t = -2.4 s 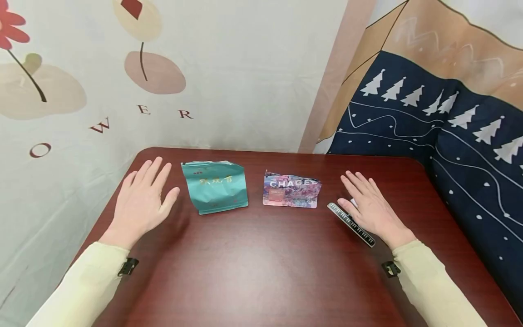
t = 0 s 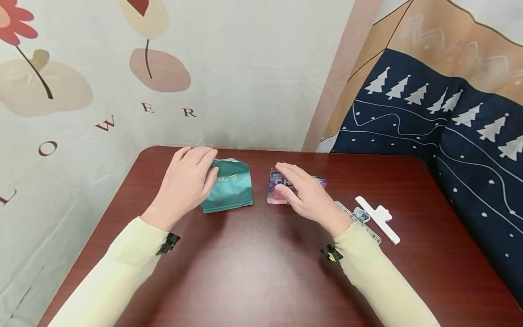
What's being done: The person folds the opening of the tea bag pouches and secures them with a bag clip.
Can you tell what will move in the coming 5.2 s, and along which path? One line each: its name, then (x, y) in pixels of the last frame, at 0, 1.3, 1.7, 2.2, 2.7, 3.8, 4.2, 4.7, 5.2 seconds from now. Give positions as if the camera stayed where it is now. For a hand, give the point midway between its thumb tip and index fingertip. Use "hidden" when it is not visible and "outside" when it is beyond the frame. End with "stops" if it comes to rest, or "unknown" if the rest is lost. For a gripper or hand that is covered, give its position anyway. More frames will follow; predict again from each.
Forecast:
left hand: (208, 159) (211, 162) (212, 163) (213, 164) (214, 163) (214, 163) (219, 165) (222, 167) (221, 170)
right hand: (269, 178) (235, 169) (236, 166) (234, 168) stops

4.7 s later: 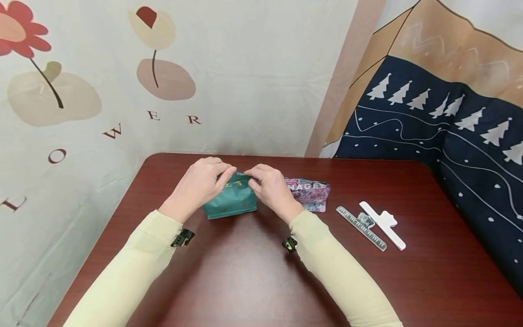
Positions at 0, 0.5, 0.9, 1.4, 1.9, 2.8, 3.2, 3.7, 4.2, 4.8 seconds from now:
right hand: (240, 176) (241, 176) (238, 177) (237, 178) (237, 177) (233, 175) (238, 176) (239, 176) (246, 175) (270, 173)

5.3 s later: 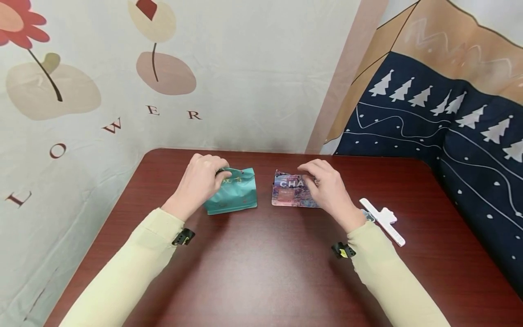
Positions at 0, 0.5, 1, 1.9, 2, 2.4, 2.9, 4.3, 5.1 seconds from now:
clear piano-key bag clip: (367, 218) (367, 218) (367, 218) (367, 218) (367, 218) (367, 218) (361, 220) (360, 222) (354, 210)
right hand: (294, 172) (311, 177) (327, 184) (347, 196) (349, 198) (352, 205) (353, 214) (356, 218) (348, 211)

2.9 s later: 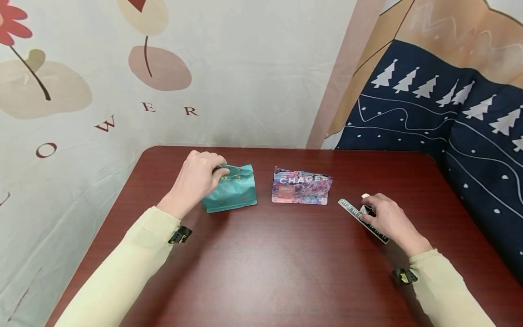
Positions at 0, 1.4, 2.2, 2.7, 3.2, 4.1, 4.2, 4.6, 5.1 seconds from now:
clear piano-key bag clip: (364, 220) (364, 221) (357, 210) (352, 198) (337, 191) (307, 180) (303, 179) (287, 175) (273, 172)
right hand: (355, 210) (358, 215) (351, 209) (346, 198) (333, 191) (303, 178) (299, 177) (285, 173) (271, 171)

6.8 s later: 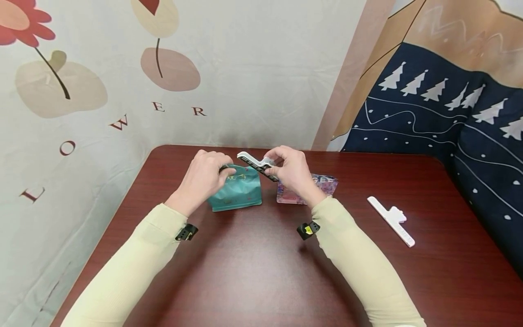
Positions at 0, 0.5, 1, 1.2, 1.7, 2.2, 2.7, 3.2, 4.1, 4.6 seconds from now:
left hand: (225, 171) (227, 171) (226, 171) (227, 170) (228, 169) (228, 170) (227, 170) (214, 170) stops
right hand: (258, 166) (257, 167) (257, 168) (257, 167) (256, 167) (255, 167) (252, 167) (252, 167) (248, 167) (247, 167)

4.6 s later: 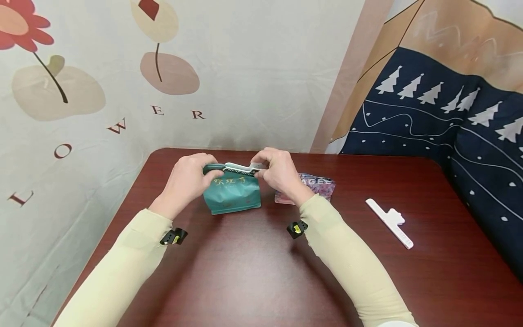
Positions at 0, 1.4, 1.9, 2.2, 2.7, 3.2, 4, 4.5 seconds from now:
clear piano-key bag clip: (251, 170) (244, 169) (243, 168) stops
right hand: (246, 169) (239, 168) (237, 167) (237, 166) stops

